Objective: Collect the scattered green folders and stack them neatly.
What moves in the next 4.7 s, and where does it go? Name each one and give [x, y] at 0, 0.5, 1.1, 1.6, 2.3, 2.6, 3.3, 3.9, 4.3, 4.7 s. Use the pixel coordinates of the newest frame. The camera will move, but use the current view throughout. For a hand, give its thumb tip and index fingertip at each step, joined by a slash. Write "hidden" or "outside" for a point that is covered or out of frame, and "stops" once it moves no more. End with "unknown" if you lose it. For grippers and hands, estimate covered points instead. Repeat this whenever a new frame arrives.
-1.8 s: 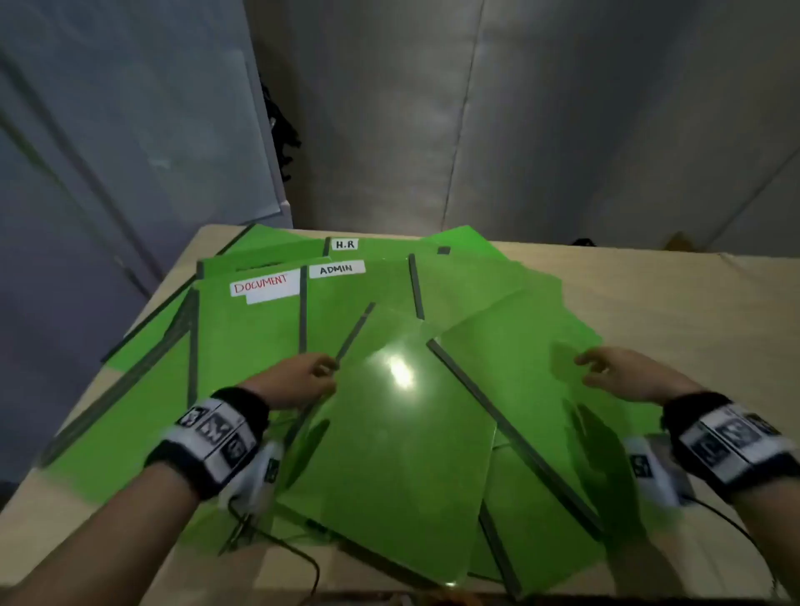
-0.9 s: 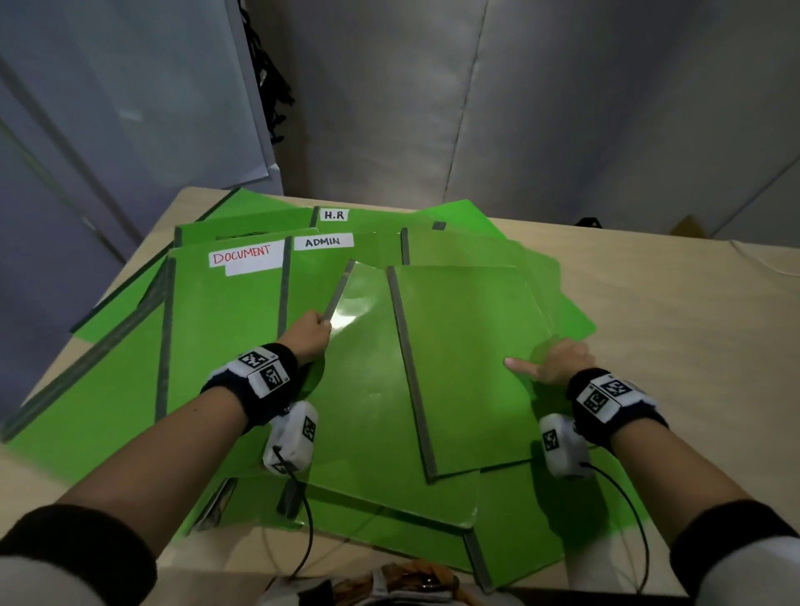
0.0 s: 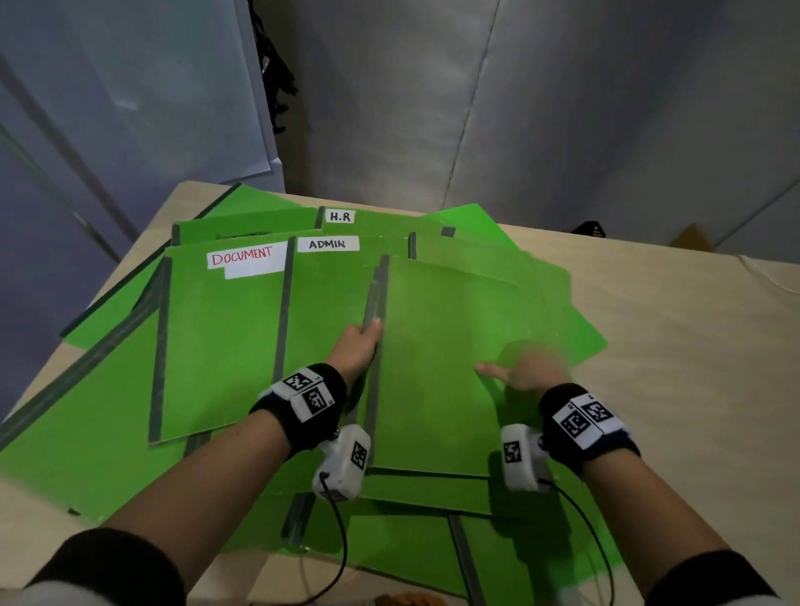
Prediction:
green folder with grey spine, top of the stack: [452, 365] [337, 330] [345, 341] [330, 336] [290, 335] [281, 340] [333, 363] [331, 374] [325, 387] [329, 362]
green folder labelled DOCUMENT: [222, 337] [205, 301] [206, 312] [208, 324] hidden hidden hidden hidden hidden hidden
green folder labelled ADMIN: [328, 300] [304, 269] [275, 231] [237, 232] hidden hidden hidden hidden hidden hidden
plain green folder with grey spine: [475, 256] [471, 314] [414, 347] hidden hidden hidden hidden hidden hidden hidden
plain green folder with grey spine: hidden hidden [404, 299] [404, 299] [430, 386] [426, 385] [329, 428] hidden hidden hidden
plain green folder with grey spine: [531, 550] [531, 550] [531, 550] [531, 550] [531, 550] [531, 550] [531, 550] [518, 446] [510, 440] [491, 402]
left hand: [381, 322]/[368, 335] [278, 324]/[243, 317] [245, 331]/[182, 306] [216, 331]/[204, 297] [207, 346]/[208, 310] [189, 357]/[194, 336] [266, 357]/[256, 336] [249, 366]/[237, 320] [239, 365]/[244, 360] [247, 354]/[252, 344]
right hand: [477, 365]/[535, 352] [495, 322]/[543, 319] [418, 319]/[448, 315] [384, 339]/[426, 319] [466, 367]/[541, 366] [476, 371]/[560, 368] [425, 375]/[427, 372] [490, 395]/[573, 389] [509, 385]/[585, 398] [502, 356]/[511, 377]

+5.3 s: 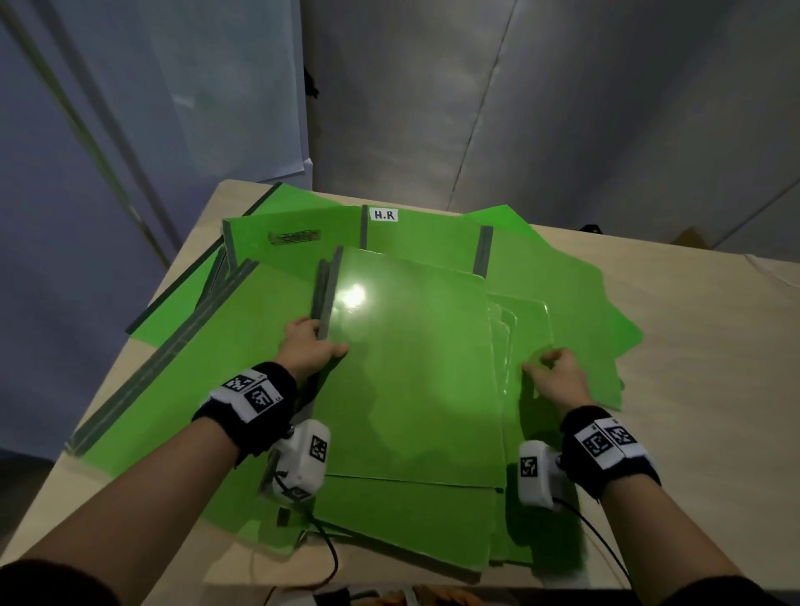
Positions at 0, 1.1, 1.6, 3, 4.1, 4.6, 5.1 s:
green folder with grey spine, top of the stack: [410, 366] [443, 388] [465, 356] [386, 394] [376, 283] [376, 287] [370, 288]
plain green folder with grey spine: [206, 369] [259, 387] [263, 364] hidden hidden hidden hidden
translucent green folder with small H.R sticker: [550, 287] [550, 287] [550, 287] [550, 287] [535, 280] [528, 277] [520, 292]
left hand: [347, 346]/[324, 333] [244, 319]/[191, 327] [192, 291]/[166, 303] [321, 342]/[307, 357] [314, 293]/[302, 293] [318, 292]/[290, 303] [315, 297]/[284, 306]
right hand: [521, 364]/[541, 361] [505, 352]/[531, 352] [539, 333]/[569, 331] [439, 359]/[461, 363] [517, 326]/[570, 323] [507, 302]/[531, 304] [456, 300]/[465, 295]

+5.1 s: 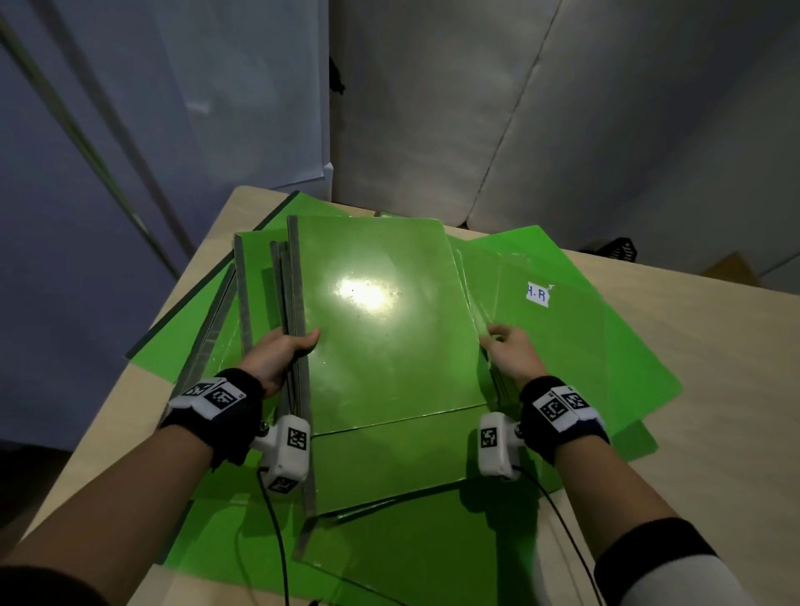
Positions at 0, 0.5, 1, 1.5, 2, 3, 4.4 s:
green folder with grey spine, top of the stack: [385, 319] [393, 323] [383, 337] [402, 372] [422, 371] [393, 410] [368, 349]
green folder with scribbled-out label: [260, 281] [260, 281] [260, 281] [260, 281] [274, 316] hidden hidden
translucent green folder with small H.R sticker: [550, 331] [550, 331] [550, 331] [550, 331] [550, 331] [550, 331] [522, 326]
left hand: [325, 330]/[292, 331] [328, 332]/[293, 325] [317, 353]/[283, 345] [331, 373]/[298, 350] [273, 346]/[242, 319] [248, 373]/[216, 333] [301, 345]/[269, 303]
right hand: [477, 338]/[486, 330] [503, 364]/[481, 339] [523, 395]/[521, 399] [469, 331]/[507, 326] [475, 366]/[517, 341] [433, 379]/[485, 369] [517, 359]/[562, 353]

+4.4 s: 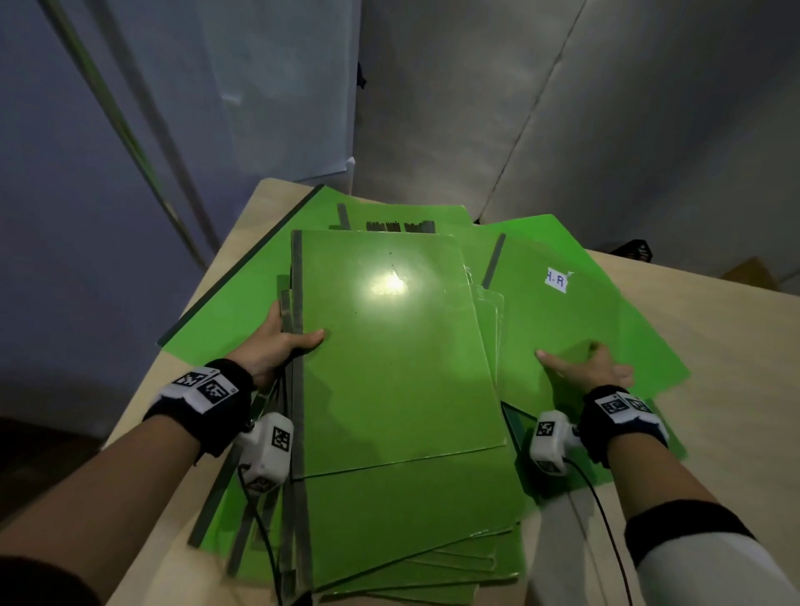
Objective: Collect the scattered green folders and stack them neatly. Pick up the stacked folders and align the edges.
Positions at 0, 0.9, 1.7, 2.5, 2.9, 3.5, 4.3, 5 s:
green folder with grey spine, top of the stack: [394, 344] [394, 358] [397, 398] [407, 387] [378, 369] [371, 353] [387, 301] [399, 333]
left hand: [331, 337]/[297, 295] [335, 339]/[291, 305] [338, 398]/[314, 404] [348, 396]/[288, 366] [325, 376]/[293, 381] [316, 368]/[299, 364] [333, 321]/[310, 302] [343, 345]/[325, 323]
right hand: [544, 357]/[588, 353] [508, 374]/[497, 326] [463, 419]/[509, 402] [460, 426]/[509, 412] [426, 406]/[480, 392] [425, 388]/[486, 367] [448, 352]/[499, 323] [462, 379]/[507, 357]

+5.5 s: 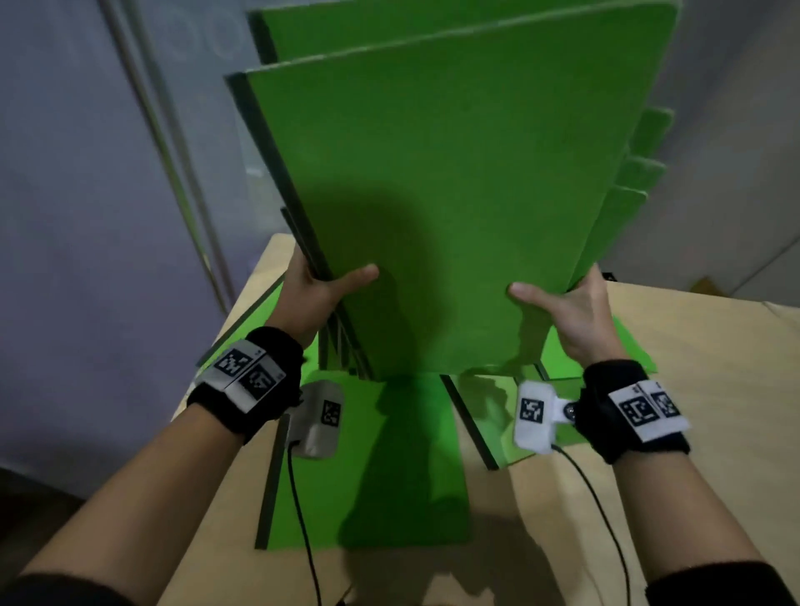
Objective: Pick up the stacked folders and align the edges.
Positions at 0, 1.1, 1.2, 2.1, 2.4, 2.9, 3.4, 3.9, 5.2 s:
green folder with grey spine, top of the stack: [450, 206] [445, 288] [442, 291] [431, 330] [450, 344] [435, 332] [424, 336] [419, 331] [397, 373]
bright green folder with dark spine: [600, 344] [600, 344] [600, 344] [600, 344] [600, 344] [577, 243] [543, 290] [527, 277] hidden
dark green folder: [569, 406] [569, 406] [569, 406] [569, 406] [569, 406] [569, 406] [580, 290] [543, 280] [414, 279]
bright green folder labelled Permits: [256, 325] [256, 325] [256, 325] [256, 325] [256, 325] [256, 325] [256, 325] [256, 325] [340, 283]
bright green folder with dark spine: [369, 450] [369, 450] [369, 450] [369, 450] [369, 450] [369, 450] [369, 450] [369, 450] [278, 464]
left hand: [379, 266]/[351, 232] [385, 165]/[374, 145] [379, 157]/[359, 144] [391, 314]/[361, 334] [418, 337]/[390, 351] [403, 329]/[365, 336] [391, 323]/[348, 331] [387, 326]/[369, 339] [283, 357]/[257, 353]
right hand: [504, 272]/[555, 246] [563, 194]/[566, 197] [575, 184]/[558, 195] [476, 348]/[514, 342] [498, 340]/[523, 346] [516, 356]/[521, 334] [557, 349]/[608, 335] [512, 366]/[557, 350] [456, 363]/[498, 359]

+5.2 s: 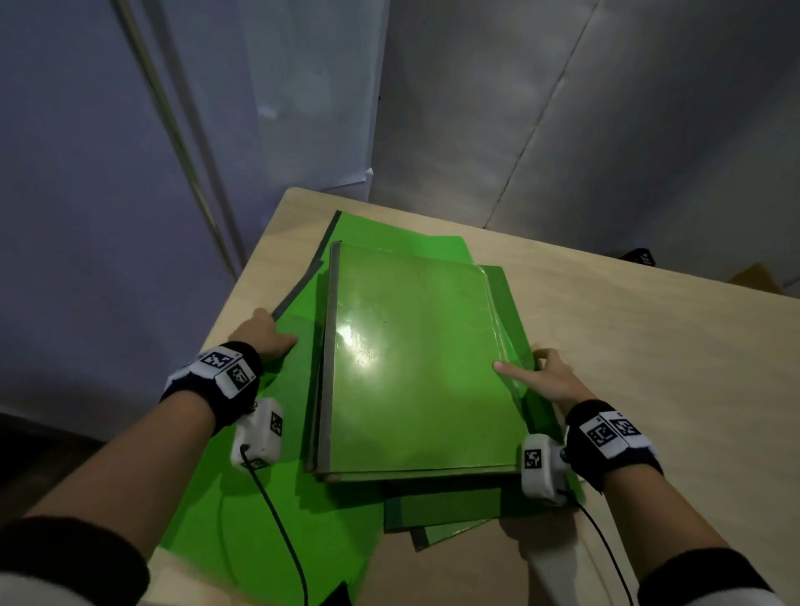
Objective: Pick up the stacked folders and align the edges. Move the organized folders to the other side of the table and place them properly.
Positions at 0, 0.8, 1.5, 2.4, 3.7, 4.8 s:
green folder with grey spine, top of the stack: [419, 362] [437, 373] [404, 315] [381, 338] [411, 346] [549, 193]
dark green folder: [512, 350] [524, 367] [525, 350] [461, 389] [485, 398] hidden
bright green folder labelled Permits: [362, 256] [395, 258] [392, 197] [410, 242] [428, 239] outside
bright green folder with dark spine: [288, 456] [292, 483] [292, 483] [292, 483] [367, 535] hidden
left hand: [296, 335]/[267, 328] [353, 308]/[364, 357] [347, 313]/[351, 316] [337, 322]/[285, 305] [370, 366]/[351, 357] [465, 263]/[399, 177]
right hand: [490, 365]/[531, 354] [507, 363]/[523, 351] [564, 366]/[554, 364] [457, 375]/[476, 388] [466, 377]/[495, 375] [561, 307]/[618, 243]

